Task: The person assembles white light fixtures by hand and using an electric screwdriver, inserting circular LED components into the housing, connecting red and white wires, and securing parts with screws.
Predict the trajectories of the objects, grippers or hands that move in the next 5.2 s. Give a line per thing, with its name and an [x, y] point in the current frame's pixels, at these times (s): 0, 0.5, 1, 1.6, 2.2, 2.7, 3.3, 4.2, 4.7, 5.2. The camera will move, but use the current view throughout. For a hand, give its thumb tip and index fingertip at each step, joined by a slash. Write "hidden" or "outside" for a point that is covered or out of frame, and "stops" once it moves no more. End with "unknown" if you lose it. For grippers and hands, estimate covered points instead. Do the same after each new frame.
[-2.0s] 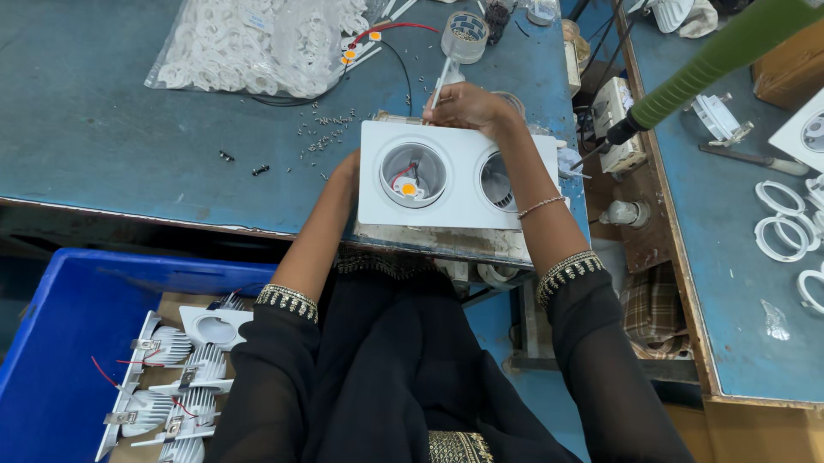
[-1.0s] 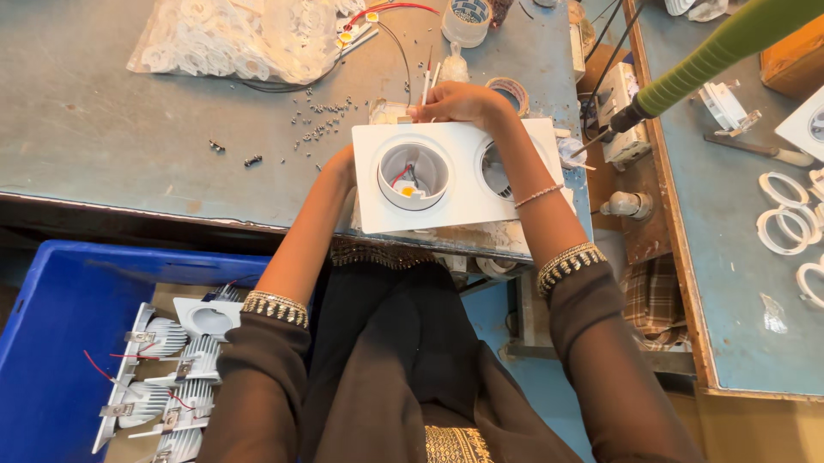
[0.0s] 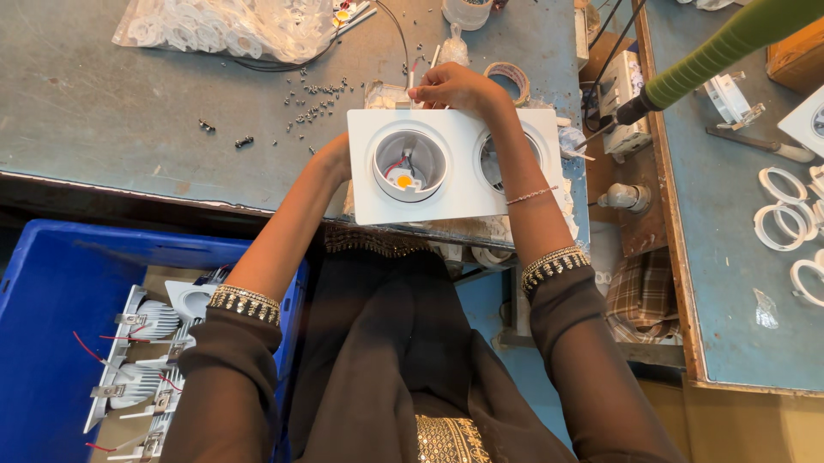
left hand: [399, 123]/[414, 131] [394, 121]/[410, 127] [397, 121]/[414, 130] [397, 124]/[414, 131] [381, 156]/[373, 133] [393, 175]/[374, 129] [397, 159]/[398, 157] [386, 163]/[389, 152] [392, 183]/[371, 184] [402, 180]/[375, 182]
right hand: [408, 93]/[424, 104] [411, 90]/[426, 103] [411, 89]/[424, 98] [410, 89]/[422, 98] [417, 75]/[428, 79] [425, 233]/[416, 185] [447, 223]/[421, 204] [436, 220]/[427, 171] [437, 213]/[436, 184] [438, 212]/[436, 182]

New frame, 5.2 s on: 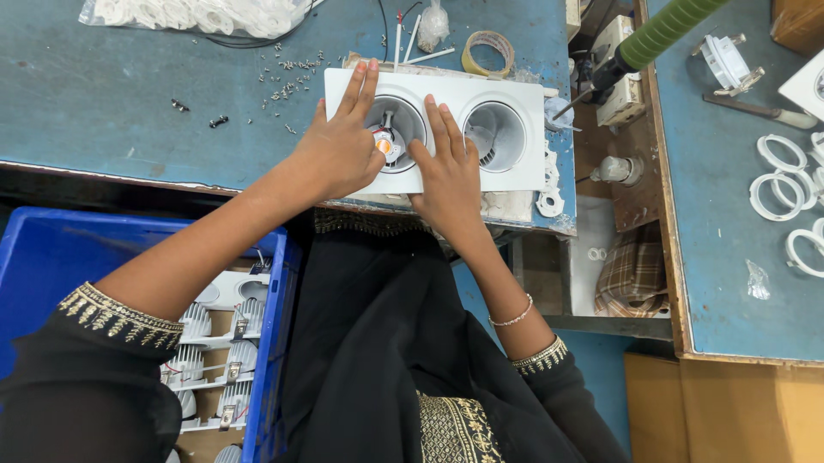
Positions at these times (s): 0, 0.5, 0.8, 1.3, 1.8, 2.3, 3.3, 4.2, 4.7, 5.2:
left hand: [379, 153]/[352, 156] [368, 149]/[352, 157] [372, 152]/[350, 156] [385, 144]/[373, 138] [385, 143]/[364, 152] [386, 145]/[374, 147] [379, 114]/[390, 107] [398, 58]/[423, 71] [391, 45]/[422, 62] [378, 152]/[367, 97]
right hand: [418, 186]/[414, 154] [421, 182]/[416, 155] [419, 180]/[415, 154] [421, 192]/[407, 151] [400, 132]/[397, 72] [406, 137]/[408, 72] [408, 135]/[413, 72] [407, 119]/[415, 79] [405, 119]/[416, 83] [384, 99]/[414, 79]

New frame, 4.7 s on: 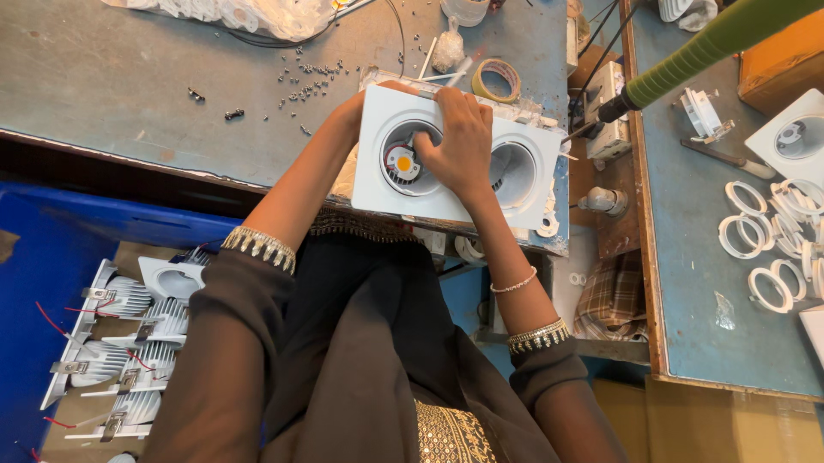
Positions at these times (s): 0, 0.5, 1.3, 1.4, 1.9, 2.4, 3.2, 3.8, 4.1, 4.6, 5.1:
small black bracket with screws: [234, 114] [234, 114] [234, 114] [234, 114] [276, 80] [431, 106] [435, 116] [431, 120] [426, 126] [420, 133] [413, 139]
green electric screwdriver: [708, 51] [708, 51] [708, 51] [708, 51] [708, 51] [708, 51] [708, 51] [708, 51] [708, 51] [708, 51] [717, 72]
left hand: [413, 67]/[438, 86] [395, 167]/[388, 114] [265, 120]/[235, 100] [243, 124]/[222, 107] [280, 90]/[279, 81] [423, 110]/[421, 93] [424, 117]/[420, 93] [420, 117]/[417, 99] [416, 122]/[418, 119] [411, 137]/[413, 132] [402, 138]/[402, 136]
right hand: [421, 137]/[435, 106] [405, 117]/[432, 100] [403, 115]/[417, 90] [401, 114]/[415, 90] [418, 101]/[428, 78] [442, 111]/[439, 100] [453, 119]/[446, 116] [444, 129]/[442, 125] [436, 134]/[435, 127] [513, 102]/[539, 83] [725, 60]/[731, 50]

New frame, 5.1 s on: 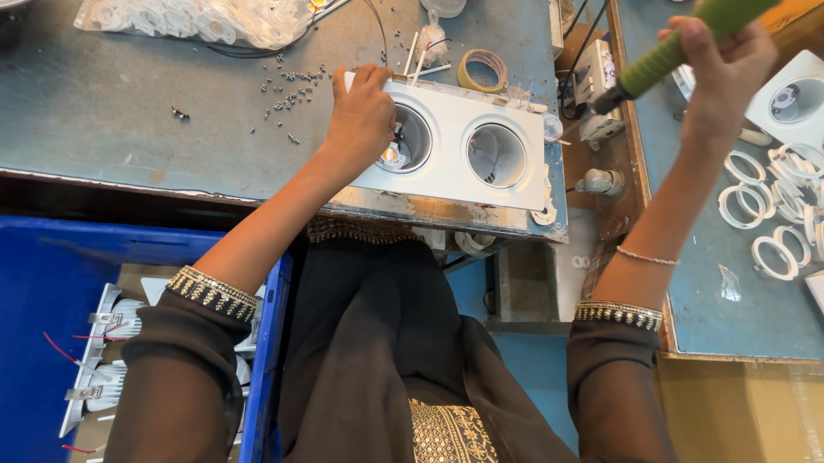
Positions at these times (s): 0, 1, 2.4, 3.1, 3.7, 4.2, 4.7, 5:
green electric screwdriver: [689, 41] [550, 25] [512, 22] [510, 19] [486, 22] [530, 14] [510, 12] [491, 11]
right hand: [698, 28]/[704, 18] [648, 40]/[535, 9] [582, 28]/[501, 1] [581, 30]/outside [555, 12]/outside [606, 15]/outside [587, 15]/outside [568, 10]/outside

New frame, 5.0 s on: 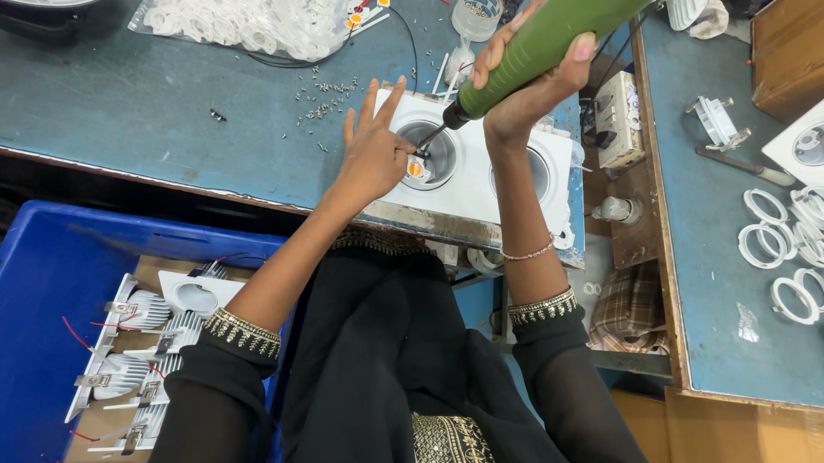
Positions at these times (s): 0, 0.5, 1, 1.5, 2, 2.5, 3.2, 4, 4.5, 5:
green electric screwdriver: [530, 51] [528, 55] [508, 53] [465, 55] [463, 47] [483, 45] [502, 53] [512, 50] [502, 40] [513, 30]
left hand: [399, 155]/[414, 159] [400, 154]/[416, 157] [402, 153]/[414, 158] [405, 150]/[409, 155] [402, 151]/[397, 163] stops
right hand: [598, 53]/[521, 22] [596, 54]/[519, 24] [571, 40]/[497, 23] [519, 10]/[463, 22] outside/[462, 12] [540, 0]/[480, 8] [574, 16]/[499, 17] [568, 17]/[508, 20] [471, 15]/[480, 25] outside/[489, 16]

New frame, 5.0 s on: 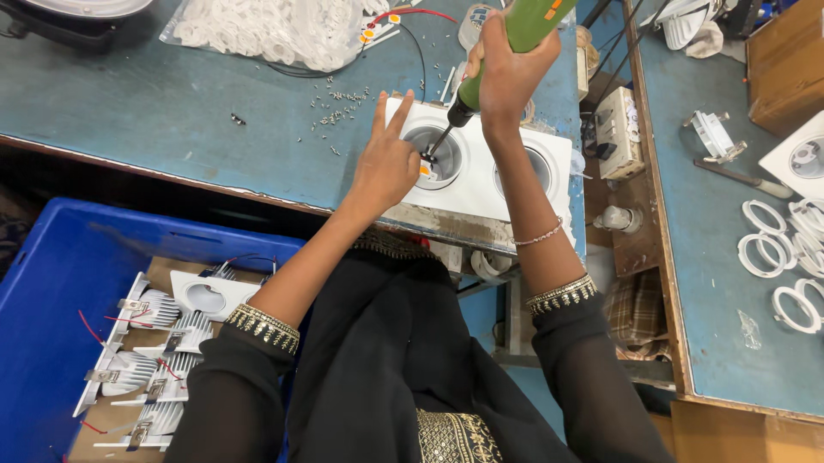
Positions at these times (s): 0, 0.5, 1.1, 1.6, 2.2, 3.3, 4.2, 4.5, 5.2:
white double-socket light fixture: [474, 163] [474, 162] [479, 165] [480, 168] [472, 169] [461, 143] [441, 169] [440, 163] [455, 166]
round LED module with wires: [425, 170] [425, 170] [425, 170] [425, 170] [418, 178] [406, 145] [392, 177] [389, 167] [394, 167]
small black bracket with screws: [430, 158] [429, 158] [432, 158] [438, 161] [430, 160] [416, 132] [402, 162] [400, 156] [406, 153]
green electric screwdriver: [515, 41] [506, 39] [472, 49] [563, 72] [733, 115] stops
left hand: [408, 155]/[405, 165] [409, 154]/[405, 167] [412, 155]/[406, 167] [420, 155]/[403, 114] [414, 174]/[410, 135] [474, 233]/[472, 201] [429, 224]/[437, 214] [371, 169]/[381, 182] [376, 33]/[379, 26]
right hand: [491, 13]/[494, 27] [482, 14]/[487, 29] [458, 7]/[470, 26] unknown

